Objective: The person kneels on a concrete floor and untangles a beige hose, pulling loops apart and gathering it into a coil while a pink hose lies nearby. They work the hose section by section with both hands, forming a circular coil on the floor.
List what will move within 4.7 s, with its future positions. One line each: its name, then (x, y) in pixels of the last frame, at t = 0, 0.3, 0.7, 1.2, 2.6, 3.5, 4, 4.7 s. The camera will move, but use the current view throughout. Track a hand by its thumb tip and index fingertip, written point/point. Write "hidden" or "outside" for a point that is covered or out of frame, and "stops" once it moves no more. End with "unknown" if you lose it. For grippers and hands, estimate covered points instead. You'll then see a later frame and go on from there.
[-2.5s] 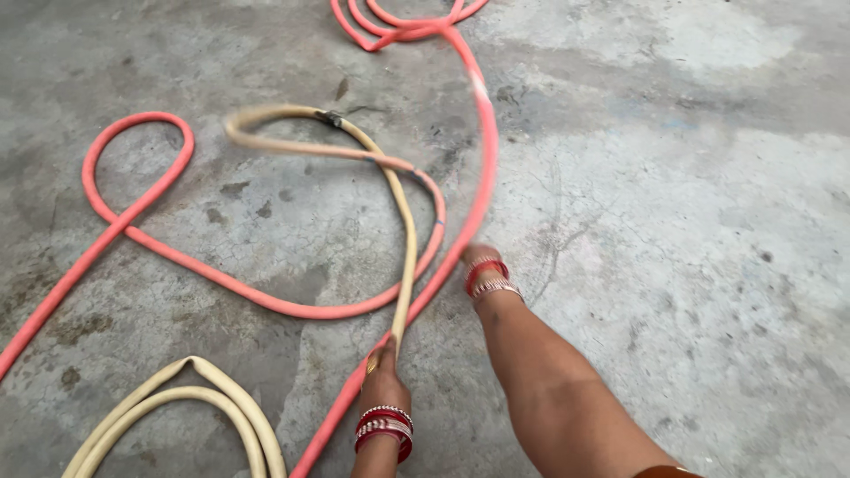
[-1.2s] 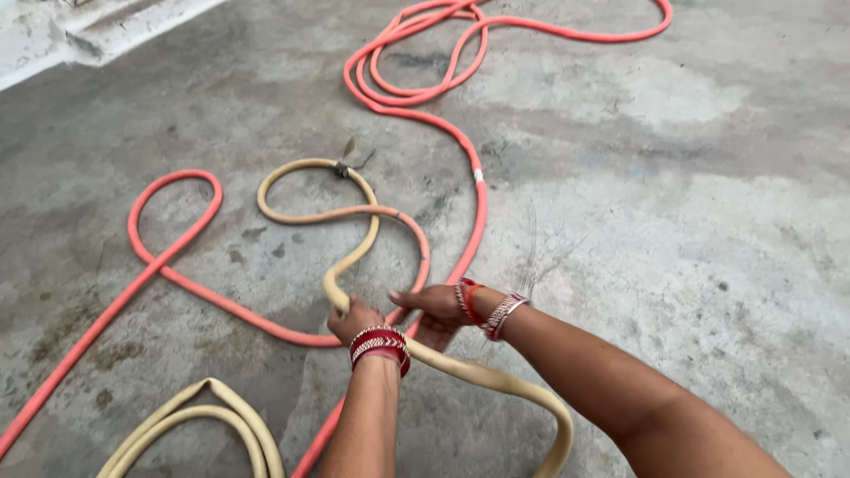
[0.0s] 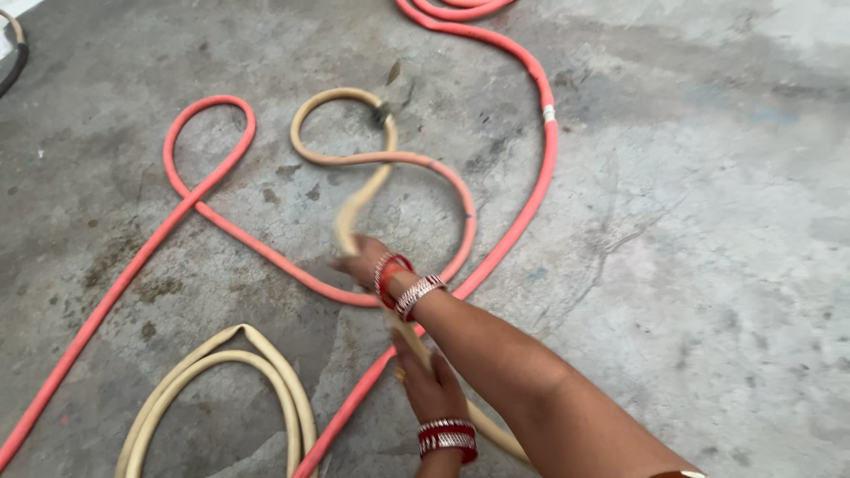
beige hose: (396, 323) (495, 213) (592, 297) (349, 318) outside stops
pink hose: (489, 266) (489, 266) (489, 266) (489, 266) (287, 444) (238, 459) (159, 391) (222, 312)
left hand: (438, 348)/(395, 327) (509, 265)/(470, 226) (522, 271)/(526, 256) (302, 271)/(339, 261) outside/(260, 456) outside outside (85, 454)/(7, 419)
right hand: (339, 258)/(350, 250) (504, 65)/(500, 79) (580, 104)/(579, 99) (369, 365)/(343, 320) (303, 393)/(295, 362) (323, 400)/(320, 382) (278, 335)/(287, 314) (272, 287)/(278, 261)

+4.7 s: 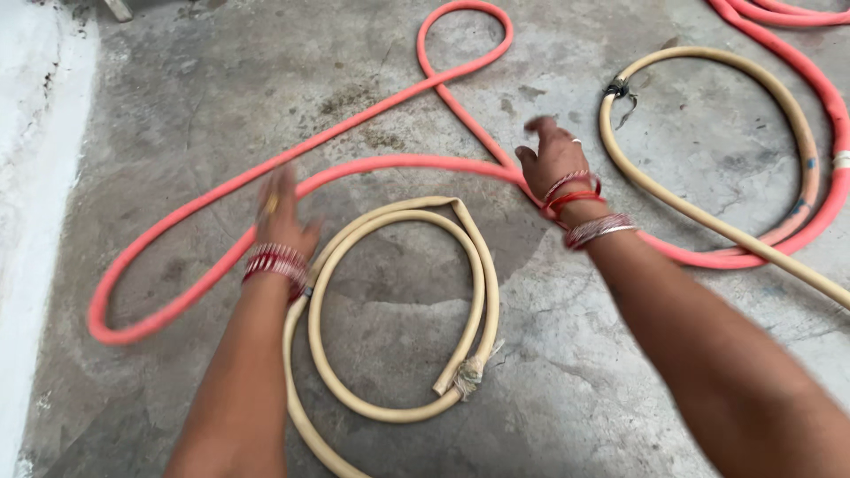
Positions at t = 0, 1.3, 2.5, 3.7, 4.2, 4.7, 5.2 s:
beige hose: (396, 416) (383, 368) (363, 368) (372, 385) (381, 382) (379, 382) (374, 391)
left hand: (321, 229)/(291, 176) (464, 318)/(442, 286) (429, 351)/(425, 319) (451, 412)/(447, 361) (451, 309)/(433, 294) (474, 306)/(445, 274) (467, 318)/(449, 282)
right hand: (516, 164)/(525, 146) (471, 327)/(461, 309) (471, 335)/(446, 311) (466, 340)/(459, 316) (456, 343)/(453, 319) (491, 416)/(465, 367) (507, 419)/(482, 386)

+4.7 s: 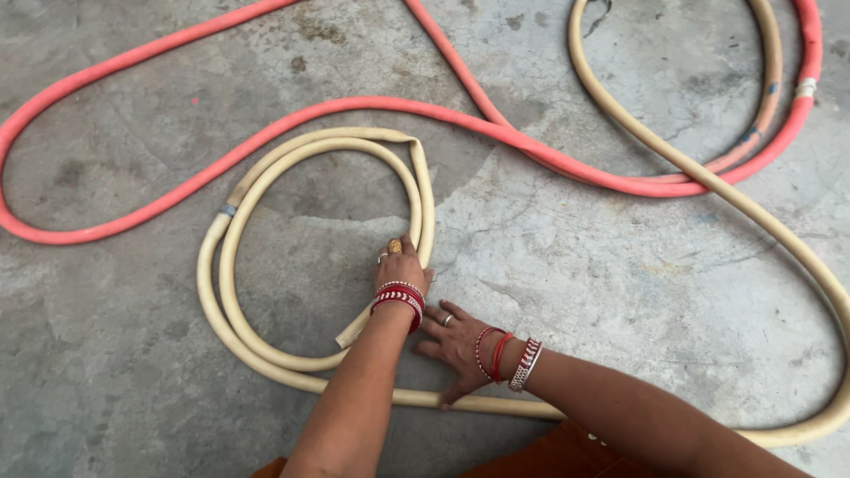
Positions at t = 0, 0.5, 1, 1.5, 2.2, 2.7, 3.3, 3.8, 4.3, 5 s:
beige hose: (316, 365) (309, 375) (296, 371) (307, 376) (344, 308) (323, 304) (332, 308) (332, 307) (345, 298) (359, 298)
left hand: (433, 273)/(400, 234) (423, 286)/(405, 244) (420, 300)/(414, 260) (425, 328)/(414, 280) (402, 327)/(405, 288) (365, 324)/(385, 297) (389, 319)/(392, 280) (405, 325)/(404, 290) (402, 321)/(407, 279) (430, 315)/(434, 285)
right hand: (443, 401)/(418, 344) (461, 402)/(436, 364) (456, 303)/(446, 273) (452, 316)/(423, 269) (425, 341)/(417, 287) (468, 337)/(435, 266) (447, 349)/(417, 281) (473, 329)/(431, 269) (439, 310)/(443, 280) (463, 342)/(441, 281)

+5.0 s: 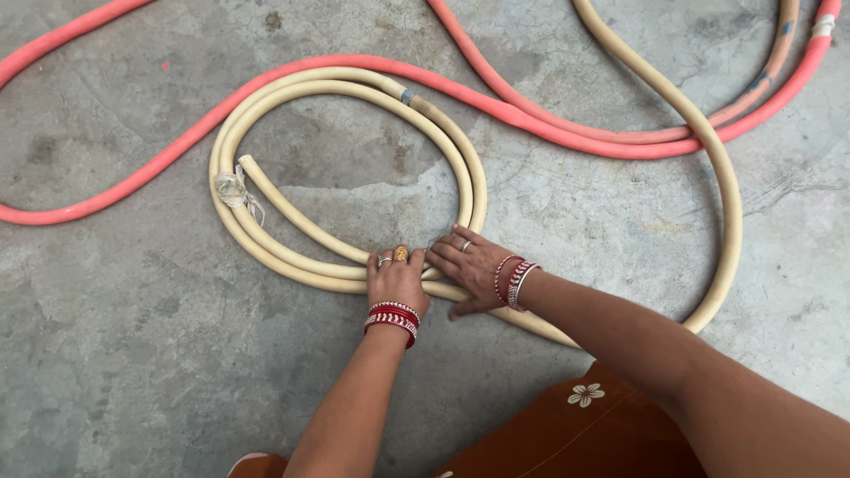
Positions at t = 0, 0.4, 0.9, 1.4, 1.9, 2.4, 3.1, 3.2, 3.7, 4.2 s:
beige hose: (339, 271) (334, 275) (333, 275) (324, 273) (314, 281) (311, 279) (307, 291) (296, 291) (315, 300) (314, 285)
left hand: (415, 285)/(418, 254) (405, 294)/(397, 262) (394, 291)/(397, 266) (388, 297)/(395, 272) (389, 312)/(390, 275) (375, 303)/(379, 272) (362, 310)/(368, 284) (350, 314)/(357, 287) (372, 318)/(379, 287) (377, 312)/(376, 262)
right hand: (449, 312)/(425, 249) (417, 297)/(408, 265) (439, 303)/(436, 257) (446, 313)/(425, 249) (418, 306)/(412, 280) (437, 304)/(420, 259) (438, 313)/(410, 255) (419, 317)/(403, 273) (438, 320)/(404, 260) (413, 298)/(403, 264)

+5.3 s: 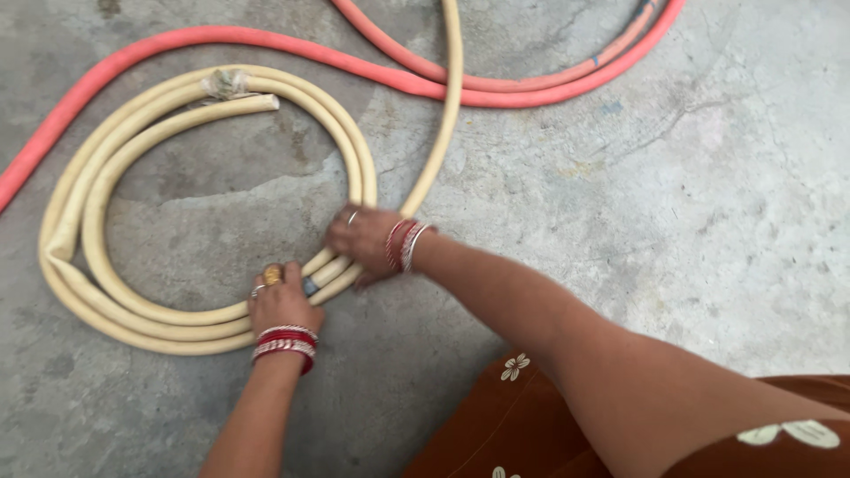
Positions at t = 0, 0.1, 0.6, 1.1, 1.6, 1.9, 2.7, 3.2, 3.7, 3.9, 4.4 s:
beige hose: (212, 332) (206, 330) (201, 323) (200, 334) (204, 334) (203, 332) (197, 344) (203, 357) (211, 360) (202, 366) (196, 380)
left hand: (311, 308)/(295, 273) (302, 313)/(290, 275) (328, 305)/(308, 269) (292, 328)/(288, 284) (306, 325)/(306, 293) (319, 324)/(301, 289) (340, 311)/(306, 273) (351, 322)/(304, 270) (356, 321)/(308, 266) (369, 313)/(303, 257) (369, 312)/(297, 234)
right hand: (357, 291)/(327, 244) (359, 290)/(331, 239) (342, 302)/(322, 258) (349, 303)/(330, 263) (353, 309)/(327, 265) (340, 323)/(318, 276) (350, 300)/(321, 259) (353, 297)/(330, 264) (376, 291)/(321, 249) (364, 289)/(329, 254) (363, 310)/(320, 273)

